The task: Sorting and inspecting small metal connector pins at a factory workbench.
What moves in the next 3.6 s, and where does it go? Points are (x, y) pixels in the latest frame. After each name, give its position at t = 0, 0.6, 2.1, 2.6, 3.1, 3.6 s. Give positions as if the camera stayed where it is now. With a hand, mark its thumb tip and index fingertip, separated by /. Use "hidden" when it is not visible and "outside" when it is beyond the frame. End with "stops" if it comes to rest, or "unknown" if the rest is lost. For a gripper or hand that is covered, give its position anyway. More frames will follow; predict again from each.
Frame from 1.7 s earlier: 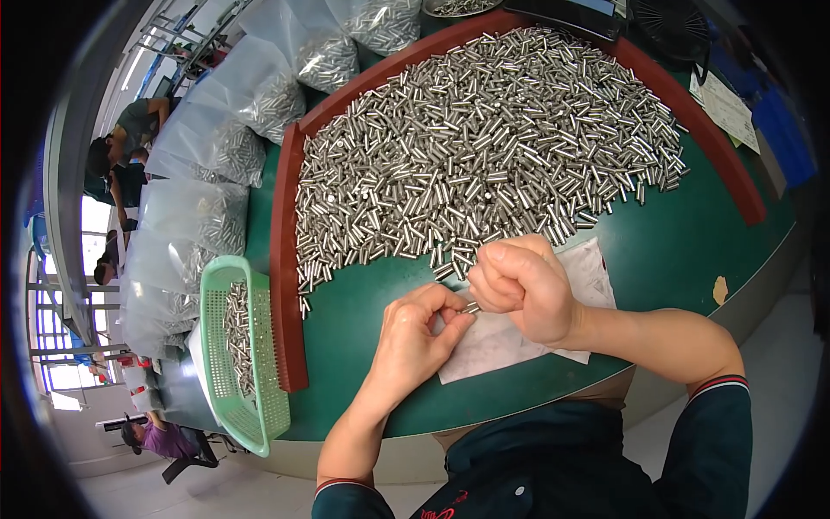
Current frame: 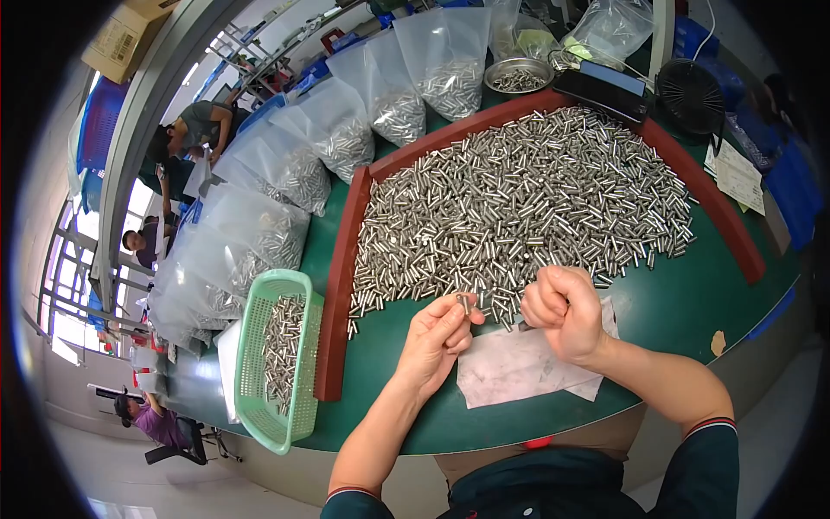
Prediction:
small silver metal pin: (464, 305) (459, 312) (453, 314) (450, 324) (480, 316) hidden
left hand: (456, 306)/(471, 298) (446, 306)/(473, 311) (444, 308)/(471, 313) (438, 308)/(457, 321) (476, 324)/(472, 312) (464, 324)/(465, 317)

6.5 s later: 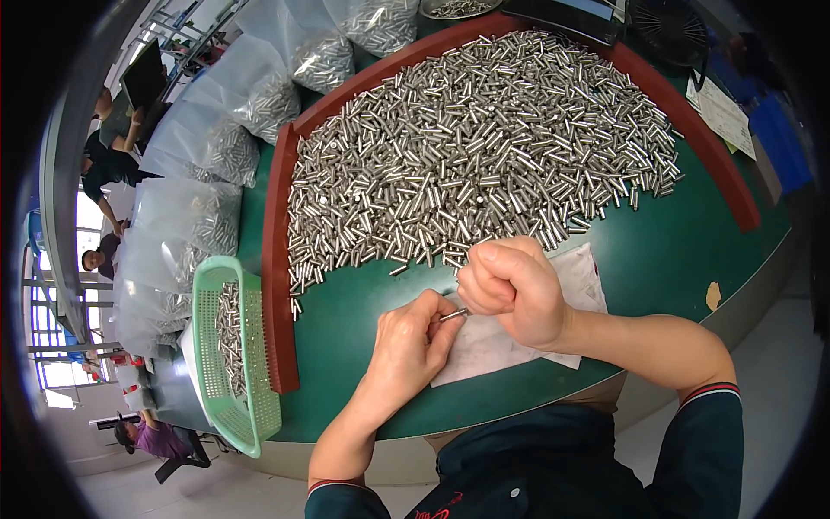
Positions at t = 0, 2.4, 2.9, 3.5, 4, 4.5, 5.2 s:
small silver metal pin: (453, 315) (452, 310) (456, 311) (456, 312) (422, 295) (382, 276) (381, 320)
left hand: (454, 320)/(442, 319) (446, 322)/(435, 310) (449, 318)/(440, 316) (450, 320)/(441, 318) (451, 316)/(442, 318) (369, 273)/(380, 276) (400, 340)/(399, 338)

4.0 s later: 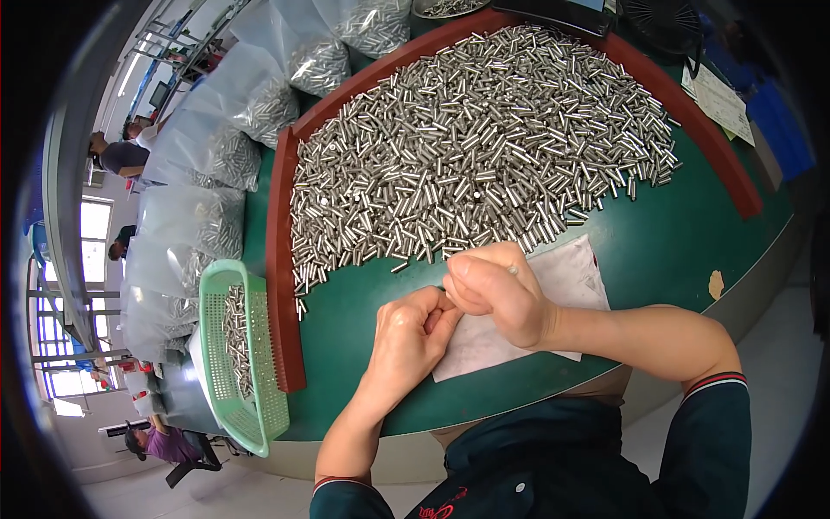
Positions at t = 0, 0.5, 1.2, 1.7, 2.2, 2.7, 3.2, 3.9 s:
dark metal hand tool: hidden (465, 308) (461, 307) hidden hidden hidden hidden (474, 283)
small silver metal pin: (423, 292) (383, 273) (383, 317) hidden hidden hidden hidden hidden
small silver metal pin: (399, 267) (399, 267) (399, 267) (399, 267) (460, 308) (461, 307) (460, 309) (403, 285)
left hand: (452, 312)/(444, 314) (369, 271)/(381, 273) (402, 336)/(401, 334) (395, 276)/(383, 269) (453, 316)/(446, 316) (452, 316)/(445, 315) (453, 316)/(446, 316) (405, 290)/(406, 288)
right hand: (455, 263)/(491, 299) (468, 252)/(502, 292) (470, 247)/(503, 290) (467, 246)/(500, 289) (477, 242)/(510, 288) (477, 245)/(509, 293) (474, 254)/(507, 298) (505, 203)/(533, 255)

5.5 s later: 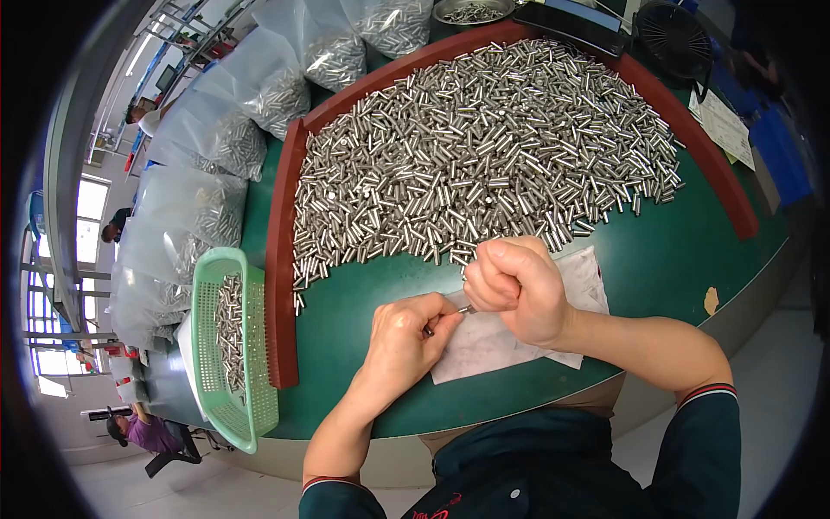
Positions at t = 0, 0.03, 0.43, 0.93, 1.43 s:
left hand: (454, 318)/(444, 319) (454, 318)/(444, 319) (455, 319)/(444, 322) (456, 313)/(452, 307) (411, 287)/(417, 288)
right hand: (487, 243)/(515, 293) (487, 244)/(515, 293) (478, 264)/(509, 306) (451, 277)/(484, 307) (515, 166)/(552, 214)

